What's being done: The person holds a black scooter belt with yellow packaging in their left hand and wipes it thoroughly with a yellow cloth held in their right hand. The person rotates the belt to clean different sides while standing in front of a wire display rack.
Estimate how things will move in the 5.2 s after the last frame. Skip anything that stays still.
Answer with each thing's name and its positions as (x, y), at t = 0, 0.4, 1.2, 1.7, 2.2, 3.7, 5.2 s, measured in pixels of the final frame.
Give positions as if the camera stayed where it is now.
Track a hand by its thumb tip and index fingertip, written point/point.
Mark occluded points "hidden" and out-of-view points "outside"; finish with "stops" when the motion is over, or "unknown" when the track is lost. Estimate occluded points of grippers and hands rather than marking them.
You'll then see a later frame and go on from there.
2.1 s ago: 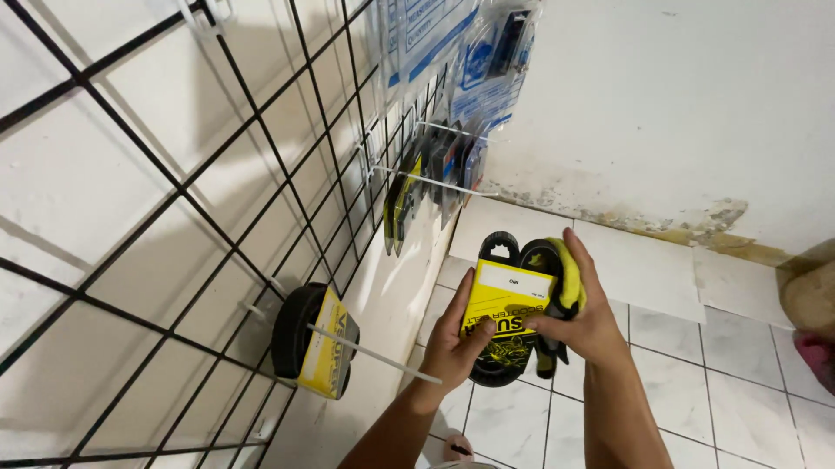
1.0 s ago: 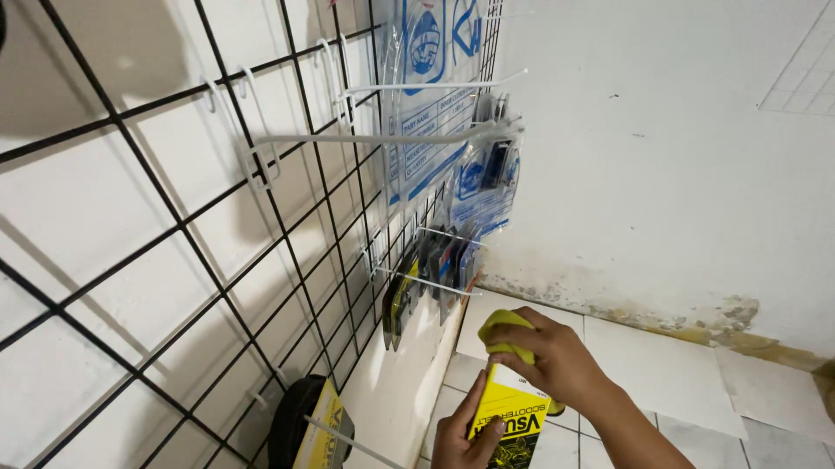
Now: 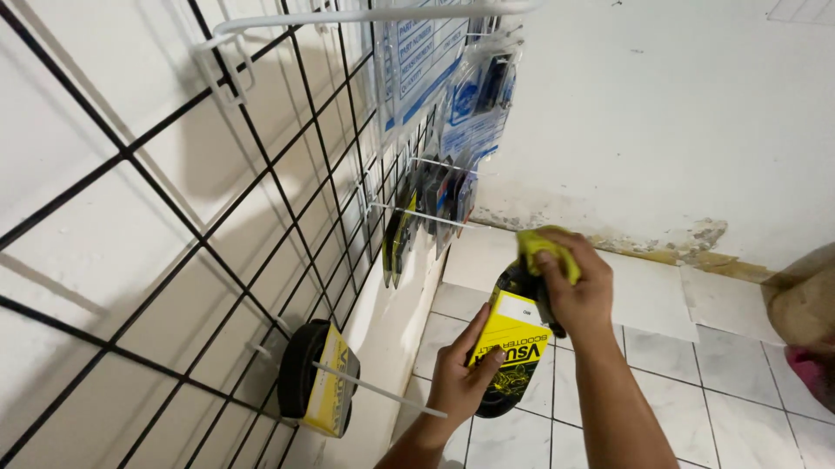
black scooter belt in yellow sleeve: (511, 341) (490, 345) (518, 348) (513, 341) (503, 332) (490, 353) (474, 343)
yellow cloth with dark backing: (548, 261) (540, 290) (571, 292) (576, 266) (516, 272) (515, 296) (520, 294)
left hand: (499, 358)/(488, 308) (483, 364)/(467, 319) (508, 367)/(493, 322) (496, 359)/(486, 310) (489, 345)/(482, 302) (476, 365)/(473, 318) (466, 358)/(450, 312)
right hand: (541, 256)/(541, 235) (521, 304)/(532, 268) (555, 309)/(566, 281) (635, 270)/(579, 242) (509, 262)/(506, 259) (514, 329)/(494, 286) (504, 292)/(502, 278)

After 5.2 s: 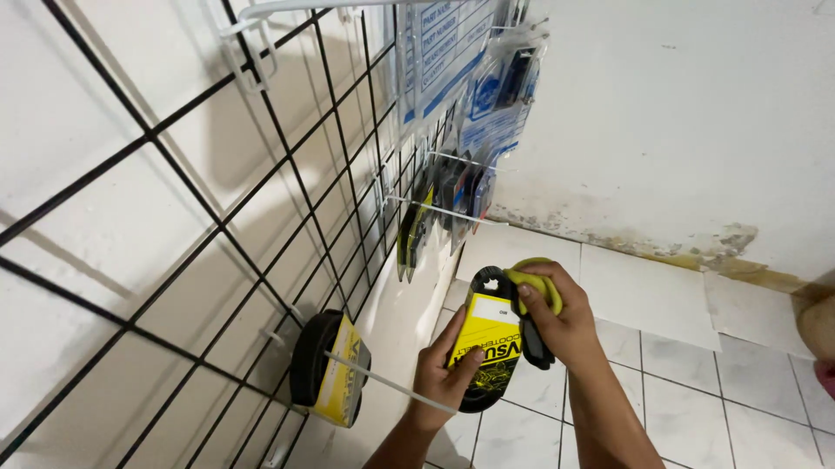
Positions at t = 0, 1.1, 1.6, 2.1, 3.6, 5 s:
black scooter belt in yellow sleeve: (489, 341) (503, 329) (505, 331) (518, 340) (508, 334) (513, 289)
yellow cloth with dark backing: (538, 293) (560, 277) (556, 299) (599, 274) (563, 295) (566, 268)
left hand: (480, 356)/(465, 308) (487, 347)/(470, 300) (488, 347)/(484, 300) (498, 355)/(492, 306) (499, 350)/(483, 309) (505, 334)/(479, 282)
right hand: (521, 290)/(520, 276) (575, 267)/(547, 259) (545, 305)/(533, 270) (619, 281)/(611, 244) (590, 303)/(566, 260) (550, 270)/(562, 239)

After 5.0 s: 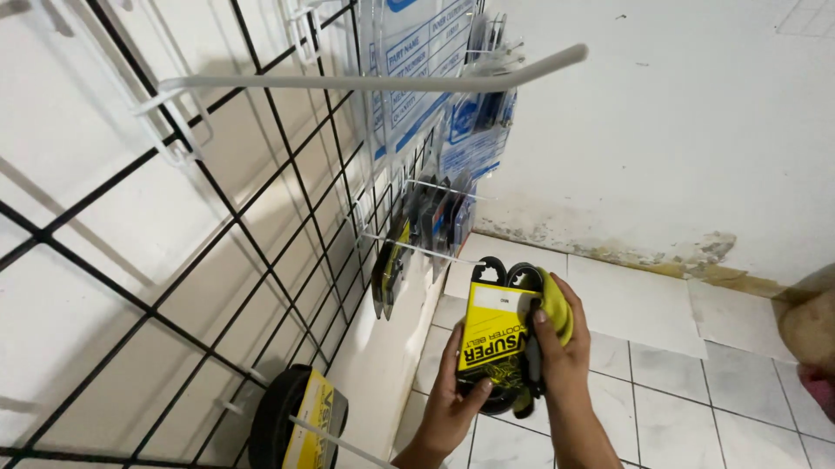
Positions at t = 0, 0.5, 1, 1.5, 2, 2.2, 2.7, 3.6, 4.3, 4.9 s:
black scooter belt in yellow sleeve: (498, 335) (494, 332) (482, 337) (477, 345) (471, 362) (473, 334) (468, 349) (478, 358) (479, 334) (484, 334)
yellow cloth with dark backing: (553, 313) (531, 341) (508, 366) (530, 344) (533, 334) (506, 367) (508, 345) (508, 378) (514, 366) (509, 372)
left hand: (490, 385)/(463, 326) (488, 387)/(457, 327) (480, 406)/(447, 335) (487, 418)/(449, 342) (475, 434)/(464, 362) (460, 440)/(453, 354) (470, 439)/(460, 361) (472, 445)/(463, 365) (466, 439)/(462, 359) (475, 439)/(466, 360)
right hand: (537, 315)/(549, 281) (515, 353)/(535, 308) (488, 391)/(491, 345) (484, 379)/(487, 330) (480, 357)/(479, 311) (462, 435)/(442, 397) (468, 404)/(450, 363) (489, 429)/(469, 385) (472, 436)/(451, 401) (473, 430)/(451, 388)

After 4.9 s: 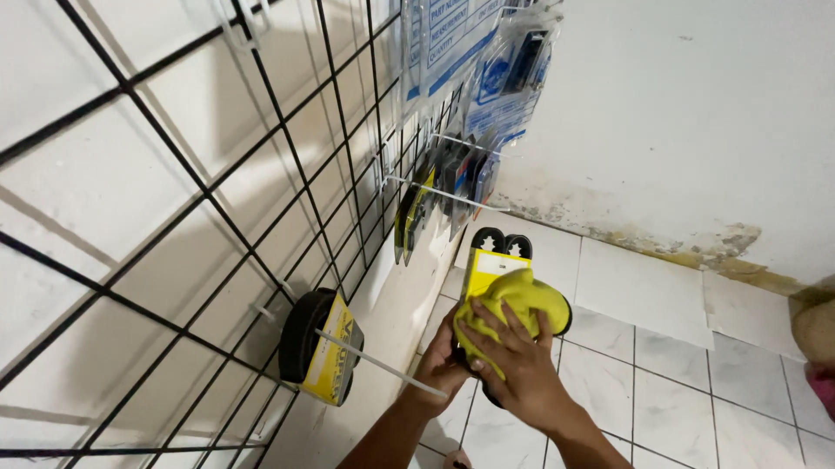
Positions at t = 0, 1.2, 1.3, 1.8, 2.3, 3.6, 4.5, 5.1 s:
black scooter belt in yellow sleeve: (493, 278) (491, 263) (477, 303) (481, 293) (496, 286) (478, 296) (487, 333) (481, 321)
yellow cloth with dark backing: (515, 313) (534, 270) (537, 261) (528, 304) (514, 321) (516, 298) (545, 322) (532, 299)
left hand: (478, 373)/(474, 301) (484, 370)/(478, 304) (479, 371)/(477, 305) (469, 361)/(467, 294) (477, 373)/(483, 297) (477, 357)/(452, 291) (477, 382)/(465, 316) (475, 364)/(458, 308)
right hand: (477, 364)/(458, 325) (475, 324)/(469, 278) (487, 302)/(491, 258) (494, 362)/(478, 340) (494, 374)/(476, 344) (512, 286)/(525, 248) (538, 289)/(528, 262) (529, 280)/(547, 264)

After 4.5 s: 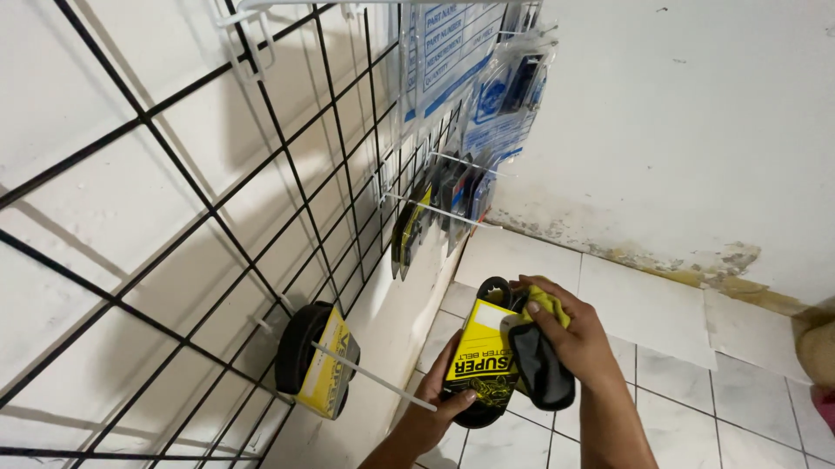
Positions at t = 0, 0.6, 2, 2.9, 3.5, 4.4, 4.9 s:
black scooter belt in yellow sleeve: (484, 352) (478, 340) (485, 353) (502, 372) (494, 373) (491, 356) (496, 340)
yellow cloth with dark backing: (540, 341) (527, 319) (544, 340) (571, 300) (528, 308) (540, 298) (547, 287)
left hand: (474, 401)/(463, 334) (472, 383)/(455, 326) (467, 393)/(460, 334) (472, 394)/(467, 348) (461, 389)/(461, 349) (458, 375)/(454, 338) (471, 355)/(461, 322)
right hand: (533, 308)/(523, 282) (524, 300)/(542, 285) (540, 313)/(528, 297) (612, 268)/(593, 276) (529, 306)/(518, 306) (553, 284)/(538, 305) (564, 286)/(552, 297)

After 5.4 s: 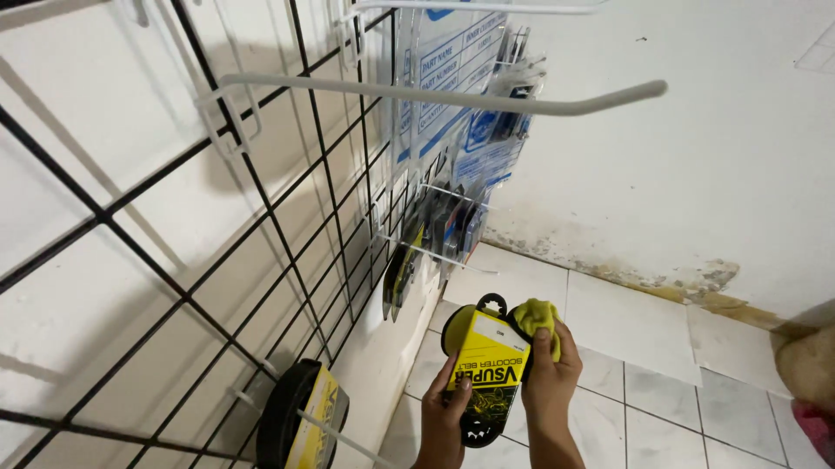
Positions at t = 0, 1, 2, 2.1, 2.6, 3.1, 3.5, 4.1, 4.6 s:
black scooter belt in yellow sleeve: (491, 369) (456, 353) (475, 396) (472, 394) (461, 407) (459, 413) (467, 427) (468, 419) (462, 406)
yellow cloth with dark backing: (536, 324) outside (527, 358) (524, 359) (527, 347) (477, 360) (480, 376) (497, 365) (508, 354)
left hand: (470, 387)/(464, 355) (435, 382)/(421, 348) (448, 397)/(468, 382) (456, 401)/(467, 377) (469, 423)/(466, 377) (455, 441)/(447, 400) (465, 464)/(446, 395) (463, 439)/(449, 394) (455, 427)/(434, 377)
right hand: (541, 331)/(539, 315) (493, 435)/(487, 419) (499, 422)/(488, 414) (497, 420)/(485, 411) (466, 417)/(464, 369) (466, 380)/(464, 359) (468, 387)/(470, 370) (482, 372)/(488, 363) (493, 365)/(499, 343)

